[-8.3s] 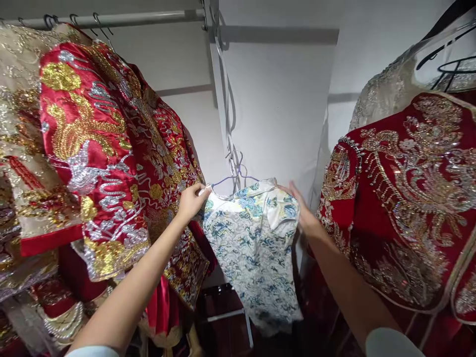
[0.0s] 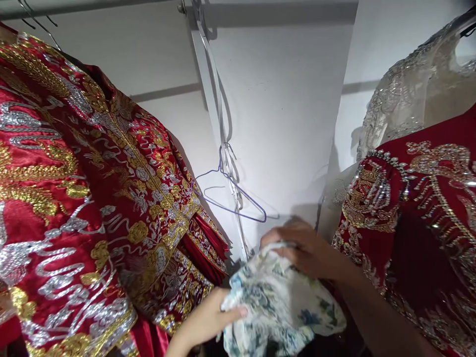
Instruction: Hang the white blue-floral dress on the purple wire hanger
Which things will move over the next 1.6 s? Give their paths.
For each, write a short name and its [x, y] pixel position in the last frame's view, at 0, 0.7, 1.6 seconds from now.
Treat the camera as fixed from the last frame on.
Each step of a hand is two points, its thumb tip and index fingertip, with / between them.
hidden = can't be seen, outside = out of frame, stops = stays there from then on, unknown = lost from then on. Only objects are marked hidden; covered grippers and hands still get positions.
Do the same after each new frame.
white blue-floral dress: [275, 305] [237, 255] [248, 229]
purple wire hanger: [227, 190] [213, 172] [225, 170]
right hand: [269, 244]/[257, 251] [239, 169]/[233, 164] [263, 169]/[252, 163]

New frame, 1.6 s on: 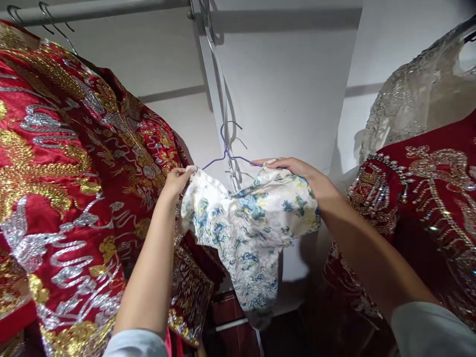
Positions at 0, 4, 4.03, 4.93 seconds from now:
left hand: [194, 170]/[189, 173] [198, 200]/[200, 207] [197, 201]/[198, 207] [229, 234]/[224, 230]

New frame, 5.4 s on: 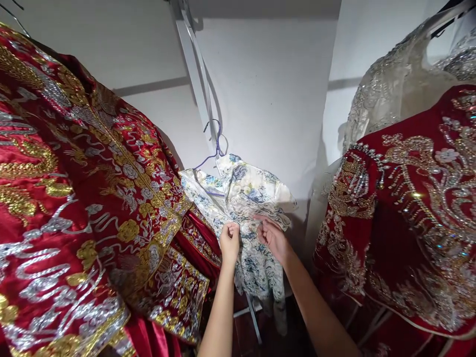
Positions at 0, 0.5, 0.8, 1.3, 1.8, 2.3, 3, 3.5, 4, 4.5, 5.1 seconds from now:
white blue-floral dress: [247, 218] [242, 215] [242, 216] [240, 216] [234, 224] [238, 220] [243, 210] [240, 210] [234, 212] [231, 218] [231, 219]
left hand: [238, 225]/[236, 228] [234, 221]/[232, 225] [234, 220]/[232, 224] [241, 240]/[238, 245] [243, 250]/[244, 255] [227, 244]/[225, 240] [234, 220]/[234, 222] [237, 225]/[235, 231] [233, 259]/[233, 267] [239, 268]/[236, 266] [239, 271]/[242, 268]
right hand: [263, 222]/[254, 219] [282, 220]/[272, 208] [279, 221]/[271, 208] [248, 238]/[249, 234] [242, 244]/[249, 260] [242, 240]/[240, 246] [258, 230]/[264, 216] [259, 231]/[264, 218] [232, 252]/[237, 257] [240, 263]/[243, 270] [242, 266]/[244, 271]

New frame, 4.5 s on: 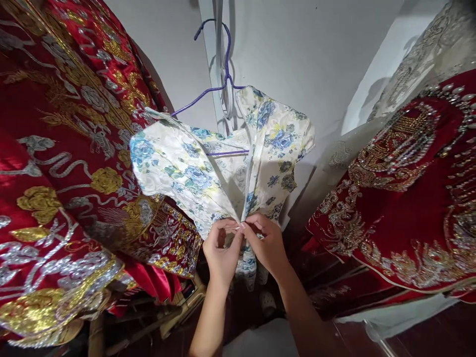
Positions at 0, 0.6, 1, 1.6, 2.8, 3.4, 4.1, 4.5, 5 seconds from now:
white blue-floral dress: [234, 178] [235, 180] [231, 182] [230, 185] [238, 184] [277, 203] [241, 274] [231, 279] [231, 263]
left hand: [240, 230]/[237, 228] [240, 233]/[244, 231] [242, 233]/[242, 231] [242, 225]/[237, 235] [154, 166]/[153, 154] [222, 185]/[217, 170] [241, 252]/[243, 251] [220, 222]/[221, 226] [208, 221]/[203, 214]
right hand: [242, 226]/[244, 232] [244, 229]/[246, 233] [247, 228]/[249, 234] [247, 166]/[260, 181] [244, 178]/[250, 186] [262, 209]/[267, 214] [262, 219]/[266, 223] [235, 253]/[230, 226] [251, 231]/[243, 234]

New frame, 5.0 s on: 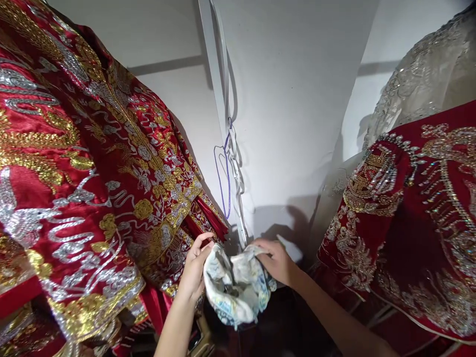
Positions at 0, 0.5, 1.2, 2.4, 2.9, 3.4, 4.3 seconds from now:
white blue-floral dress: [238, 286] [262, 302] [232, 271] [258, 229] [264, 232] [255, 240] [262, 278]
purple wire hanger: [224, 174] [224, 174] [224, 174] [231, 175] [248, 170] [265, 185] [264, 220]
left hand: [218, 243]/[213, 237] [212, 325]/[213, 303] [173, 235]/[160, 246] [181, 171]/[186, 169] [182, 179]/[183, 181] [178, 189]/[175, 189] [239, 233]/[235, 238]
right hand: [256, 254]/[249, 257] [270, 239]/[284, 244] [237, 190]/[236, 195] [290, 189]/[282, 183] [306, 191]/[302, 184] [314, 191]/[317, 195] [309, 224]/[306, 225]

